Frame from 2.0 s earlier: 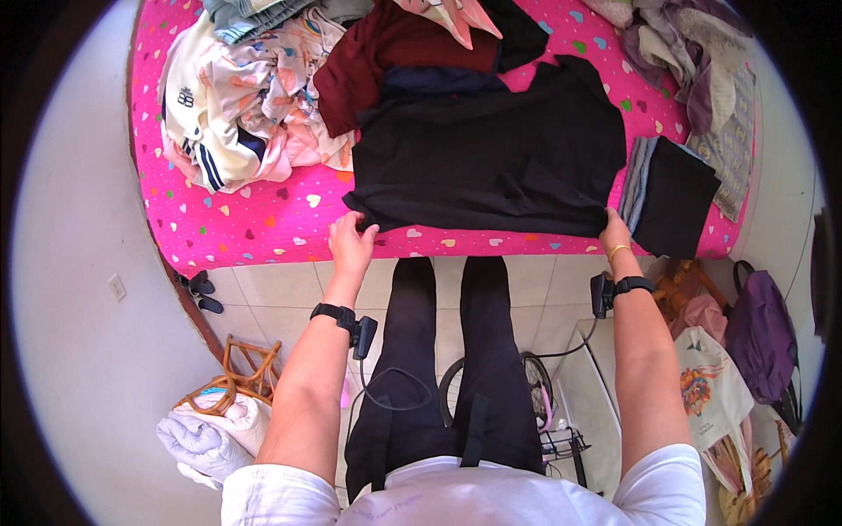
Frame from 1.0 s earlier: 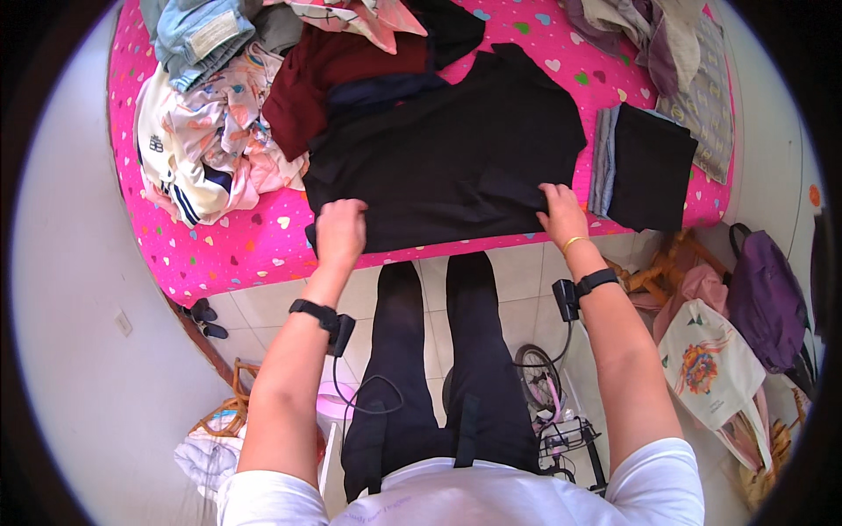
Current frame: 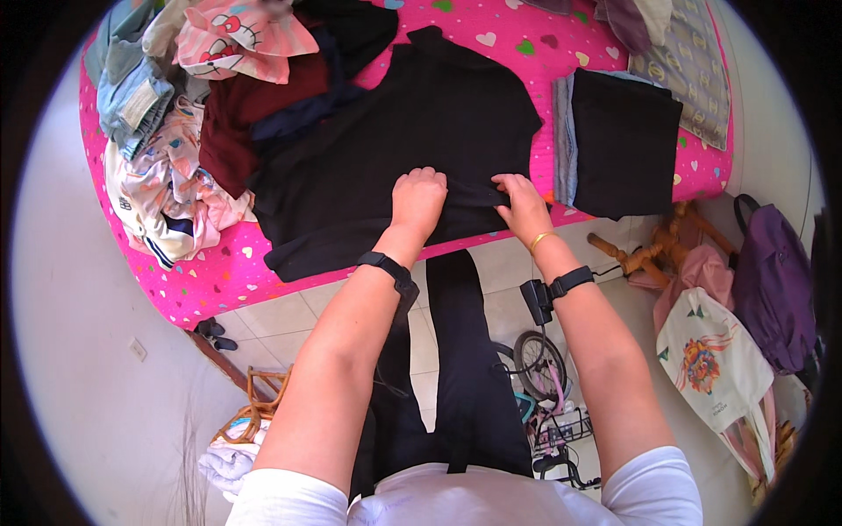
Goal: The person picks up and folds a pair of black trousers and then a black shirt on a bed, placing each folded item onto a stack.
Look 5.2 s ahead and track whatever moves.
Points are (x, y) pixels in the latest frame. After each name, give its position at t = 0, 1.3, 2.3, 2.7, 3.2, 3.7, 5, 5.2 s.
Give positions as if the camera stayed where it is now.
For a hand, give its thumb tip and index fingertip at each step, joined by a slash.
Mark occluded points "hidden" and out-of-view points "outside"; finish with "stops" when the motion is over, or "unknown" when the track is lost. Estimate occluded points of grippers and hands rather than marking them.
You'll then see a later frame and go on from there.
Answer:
black shirt: (401, 150) (407, 153) (404, 150) (400, 156) (392, 167) (379, 168) (334, 171) (335, 187)
left hand: (441, 189)/(437, 188) (463, 251)/(458, 248) (410, 207)/(388, 184) (358, 222)/(345, 221) (310, 238)/(302, 235) (278, 192)/(263, 197) (252, 198)/(249, 188) (250, 201)/(243, 192)
right hand: (500, 208)/(498, 181) (513, 191)/(510, 177) (512, 179)/(514, 170) (522, 173)/(525, 171) (469, 206)/(466, 191) (421, 198)/(412, 185) (263, 190)/(236, 178) (303, 169)/(277, 154)

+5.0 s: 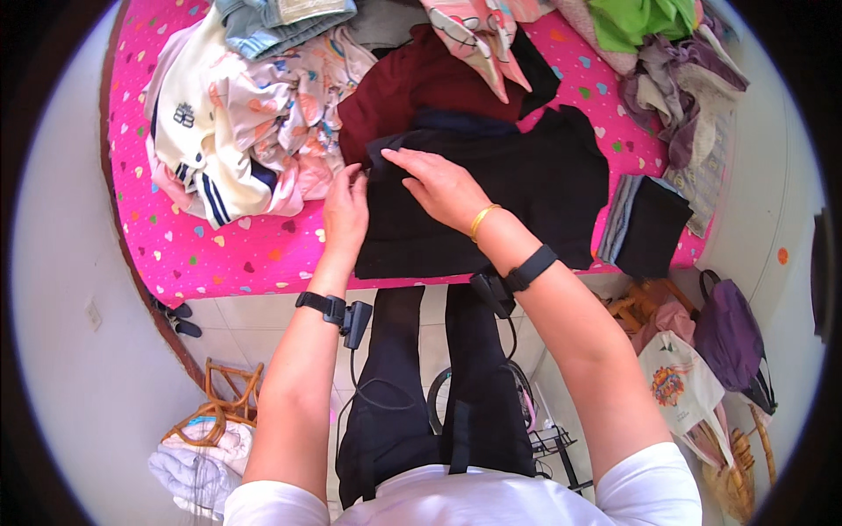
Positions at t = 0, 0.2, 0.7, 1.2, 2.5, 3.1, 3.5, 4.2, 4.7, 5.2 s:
black shirt: (492, 192) (483, 204) (499, 193) (509, 186) (501, 190) (506, 192) (509, 195) (512, 198) (518, 202) (504, 214)
left hand: (362, 179)/(356, 166) (363, 181)/(356, 168) (458, 182)/(458, 177) (527, 209)/(537, 192) (501, 271)/(506, 261) (501, 215)/(502, 209) (505, 147)/(507, 134) (504, 149)/(505, 141) (508, 160)/(508, 152) (477, 207)/(481, 201)
right hand: (414, 179)/(394, 154) (458, 176)/(441, 151) (564, 216)/(559, 209) (557, 262)/(553, 251) (570, 261)/(572, 255) (570, 221)/(570, 214) (572, 152)/(582, 129) (587, 153)/(586, 142) (595, 157)/(597, 155) (585, 217)/(586, 209)

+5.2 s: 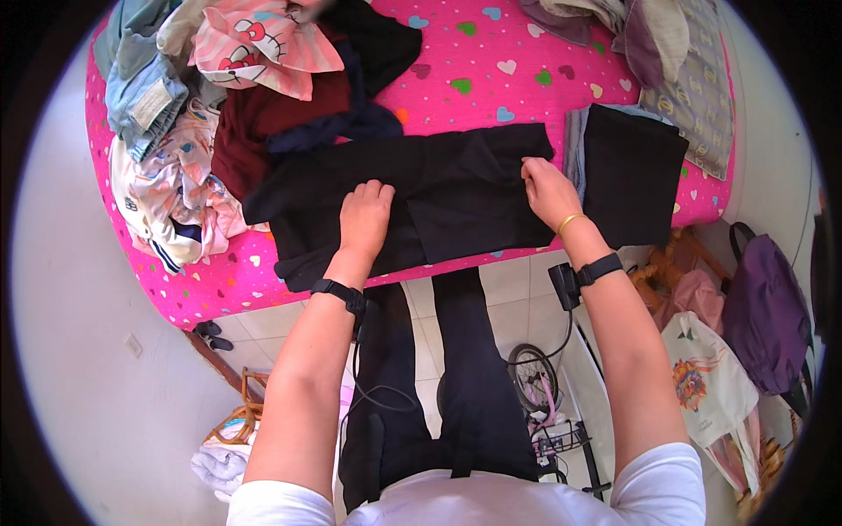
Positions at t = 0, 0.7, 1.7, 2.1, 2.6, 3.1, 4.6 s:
black shirt: (413, 203) (399, 206) (378, 211) (381, 211) (381, 209) (381, 209) (388, 210)
left hand: (383, 202)/(386, 194) (293, 202)/(294, 198) (266, 182)/(266, 187) (278, 208)/(277, 216) (285, 191)/(288, 186) (292, 218)/(279, 216) (340, 217)/(335, 218)
right hand: (530, 180)/(528, 170) (512, 186)/(500, 173) (410, 212)/(397, 203) (418, 214)/(404, 207) (422, 216)/(401, 204) (417, 217)/(396, 194) (482, 220)/(470, 196)

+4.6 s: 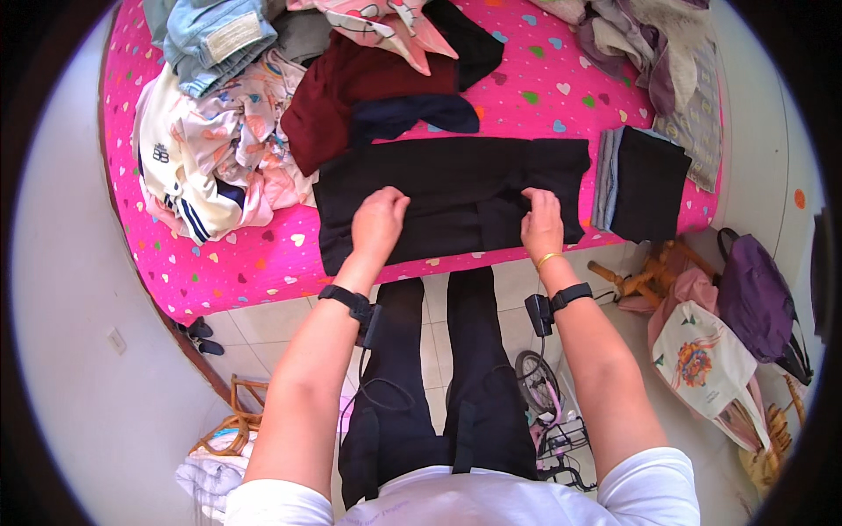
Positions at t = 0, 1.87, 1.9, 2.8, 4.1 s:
black shirt: (454, 197) (491, 192) (490, 193) (481, 194) (444, 198)
left hand: (407, 199)/(400, 200) (491, 160)/(479, 177) (490, 160)/(478, 178) (475, 147)/(464, 142) (328, 206)/(316, 200)
right hand: (533, 215)/(527, 193) (559, 157)/(564, 153) (558, 157)/(564, 152) (563, 149)/(567, 142) (397, 243)/(387, 235)

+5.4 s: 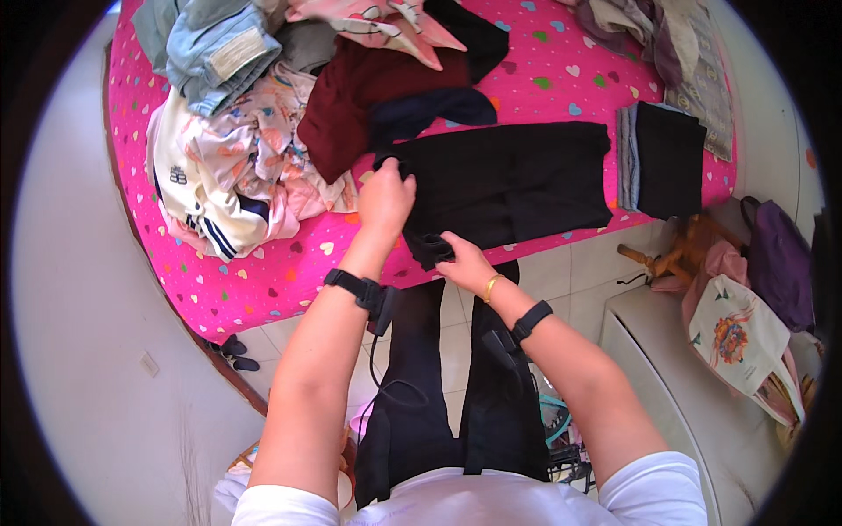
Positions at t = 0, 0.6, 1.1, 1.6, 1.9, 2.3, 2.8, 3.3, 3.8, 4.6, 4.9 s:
black shirt: (500, 187) (507, 184) (508, 184) (505, 184) (509, 186) (510, 187) (509, 187) (514, 181) (558, 178) (551, 182) (547, 182)
left hand: (409, 175)/(394, 167) (456, 170)/(449, 165) (444, 258)/(436, 248) (427, 266)/(427, 262) (430, 267)/(424, 263) (444, 277)/(436, 278) (421, 181)/(415, 172) (428, 168)/(428, 159) (560, 141)/(552, 136) (578, 168)/(596, 145) (560, 157)/(579, 131)
right hand: (434, 264)/(435, 243) (484, 246)/(491, 231) (489, 238)/(496, 220) (486, 205)/(491, 202) (471, 219)/(467, 211) (449, 233)/(441, 202) (431, 257)/(442, 227) (454, 247)/(451, 231) (549, 232)/(548, 221) (581, 227)/(590, 217) (579, 226)/(591, 211)

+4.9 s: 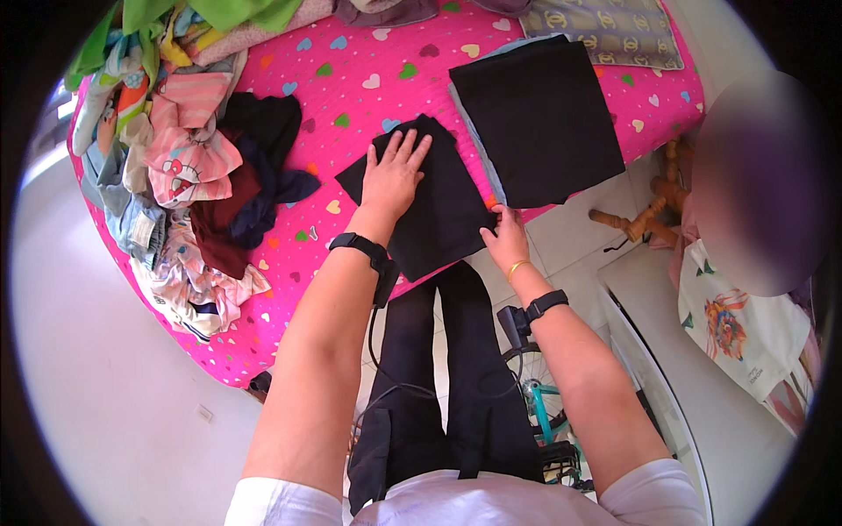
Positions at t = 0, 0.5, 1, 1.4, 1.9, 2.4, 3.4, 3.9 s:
black shirt: (421, 203) (427, 196) (434, 204) (516, 180) (557, 125) (546, 120) (538, 124) (539, 121)
left hand: (417, 175)/(425, 136) (382, 177)/(375, 159) (366, 193)/(356, 183) (438, 148)/(422, 139) (496, 85)/(482, 77) (476, 121)/(462, 78) (481, 115)/(458, 67) (495, 116)/(493, 70)
right hand: (482, 230)/(496, 208) (474, 234)/(492, 210) (488, 252)/(502, 226) (575, 237)/(593, 205) (612, 185)/(623, 155) (611, 172)/(620, 127) (552, 128)/(521, 85) (547, 142)/(530, 63)

